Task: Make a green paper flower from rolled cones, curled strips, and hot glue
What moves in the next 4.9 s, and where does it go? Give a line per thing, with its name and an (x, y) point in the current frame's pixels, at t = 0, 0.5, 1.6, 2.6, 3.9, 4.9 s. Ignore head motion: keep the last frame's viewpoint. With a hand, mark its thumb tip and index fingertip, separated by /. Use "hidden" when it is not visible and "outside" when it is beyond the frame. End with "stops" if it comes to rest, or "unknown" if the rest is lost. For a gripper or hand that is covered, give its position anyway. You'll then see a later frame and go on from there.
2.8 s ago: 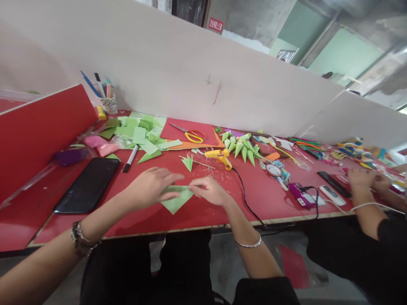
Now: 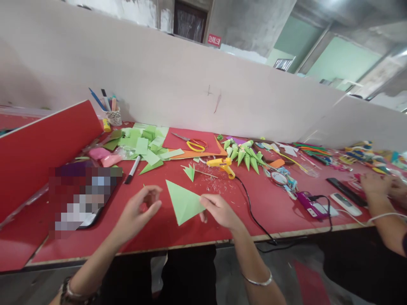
light green folding paper sheet: (183, 202) (171, 195) (179, 202) (174, 212) (179, 182) (184, 165)
left hand: (158, 200)/(161, 193) (167, 194)/(172, 176) (170, 198)/(167, 180) (165, 201)/(170, 191) (176, 189)/(174, 195) (182, 171)/(182, 173)
right hand: (199, 198)/(200, 215) (181, 203)/(177, 196) (193, 194)/(189, 185) (197, 208)/(187, 204) (190, 191)/(191, 184) (185, 171)/(185, 171)

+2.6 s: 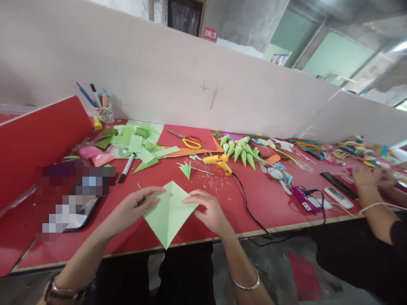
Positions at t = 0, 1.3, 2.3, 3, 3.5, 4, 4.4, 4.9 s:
light green folding paper sheet: (169, 213) (173, 182) (179, 164) (178, 169) (178, 174) (179, 174) (176, 176) (174, 177)
left hand: (159, 201)/(165, 191) (170, 189)/(169, 195) (177, 170)/(177, 172) (176, 175)/(176, 178) (177, 177)/(178, 177) (173, 166)/(180, 177) (181, 184)/(182, 185) (182, 181)/(179, 192)
right hand: (193, 208)/(182, 203) (185, 190)/(187, 183) (180, 169)/(180, 169) (178, 176)/(176, 175) (179, 175)/(180, 172) (179, 175)/(181, 171) (178, 179)/(181, 178) (179, 177)/(180, 178)

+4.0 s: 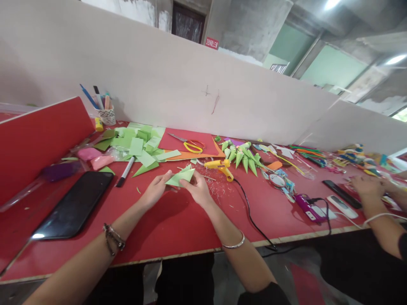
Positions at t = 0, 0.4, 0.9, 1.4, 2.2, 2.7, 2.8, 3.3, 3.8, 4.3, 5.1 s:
light green folding paper sheet: (180, 179) (177, 180) (175, 182) (176, 183) (177, 183) (177, 185) (177, 184) (173, 186) (173, 185) (176, 187) (183, 181)
left hand: (174, 171)/(181, 182) (182, 189)/(183, 190) (183, 186)/(179, 198) (184, 192)/(181, 198) (181, 182)/(180, 199) (183, 182)/(179, 198) (183, 183)/(178, 199) (182, 182)/(176, 199) (181, 179)/(179, 195) (184, 183)/(181, 200) (185, 184)/(186, 189)
right hand: (181, 180)/(182, 176) (179, 184)/(182, 183) (181, 182)/(181, 183) (182, 178)/(182, 189) (181, 181)/(184, 191) (182, 180)/(183, 191) (182, 180)/(184, 191) (181, 180)/(184, 191) (181, 178)/(185, 188) (185, 181)/(188, 193) (185, 183)/(190, 192)

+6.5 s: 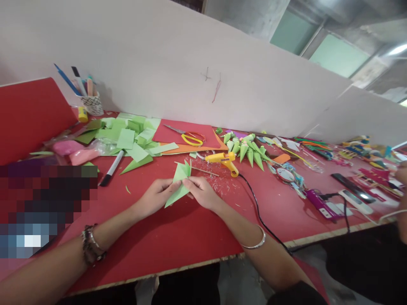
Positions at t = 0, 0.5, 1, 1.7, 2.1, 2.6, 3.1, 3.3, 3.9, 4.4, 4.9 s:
light green folding paper sheet: (178, 186) (175, 181) (175, 185) (177, 183) (178, 183) (176, 174) (178, 177) (178, 177) (177, 176) (182, 184) (181, 184)
left hand: (182, 183)/(178, 198) (175, 173)/(176, 191) (172, 178)/(172, 194) (183, 182)/(177, 194) unknown
right hand: (183, 180)/(188, 192) (185, 179)/(186, 188) (182, 184)/(180, 182) (184, 180)/(184, 178) (185, 179)/(183, 176) (185, 182)/(182, 183) (186, 178)/(188, 177) (186, 178)/(188, 177) (184, 181)/(181, 175) (182, 181)/(184, 185) (179, 188)/(184, 187)

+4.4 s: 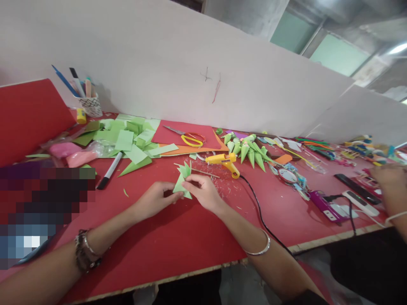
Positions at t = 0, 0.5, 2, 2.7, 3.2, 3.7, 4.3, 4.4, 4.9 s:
light green folding paper sheet: (181, 186) (180, 187) (179, 186) (174, 191) (178, 180) (178, 181) (177, 186) stops
left hand: (183, 193)/(177, 202) (177, 183)/(170, 197) (177, 185)/(169, 196) (174, 185)/(162, 194) (178, 186)/(172, 199) (176, 183)/(175, 204) (183, 194)/(172, 214) (183, 195)/(177, 204) (179, 190)/(178, 169)
right hand: (182, 183)/(184, 188) (179, 191)/(183, 190) (180, 189)/(184, 204) (179, 190)/(180, 201) (185, 179)/(185, 191) (185, 180)/(184, 191) (180, 186)/(179, 188) (184, 180)/(183, 188) (185, 182)/(186, 166)

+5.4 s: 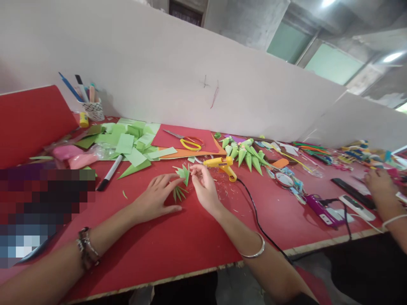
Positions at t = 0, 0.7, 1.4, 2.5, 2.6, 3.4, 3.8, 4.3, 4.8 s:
light green folding paper sheet: (179, 194) (171, 184) (168, 182) (167, 183) (168, 183) (168, 181) (169, 180) (164, 164) (168, 178)
small green folded paper triangle: (184, 174) (184, 174) (180, 174) (174, 178) (174, 180) (179, 173) stops
left hand: (180, 203)/(185, 179) (167, 185)/(171, 173) (171, 184)/(172, 165) (169, 184)/(168, 177) (169, 183)/(168, 174) (163, 180)/(171, 161) (167, 184)/(174, 175) (160, 172)/(163, 161) (165, 184)/(169, 181)
right hand: (194, 175)/(191, 169) (196, 178)/(186, 172) (186, 184)/(182, 181) (184, 186)/(177, 182) (183, 188)/(176, 183) (191, 182)/(182, 179) (191, 178)/(187, 180) (187, 187)/(183, 190) (187, 184)/(184, 186)

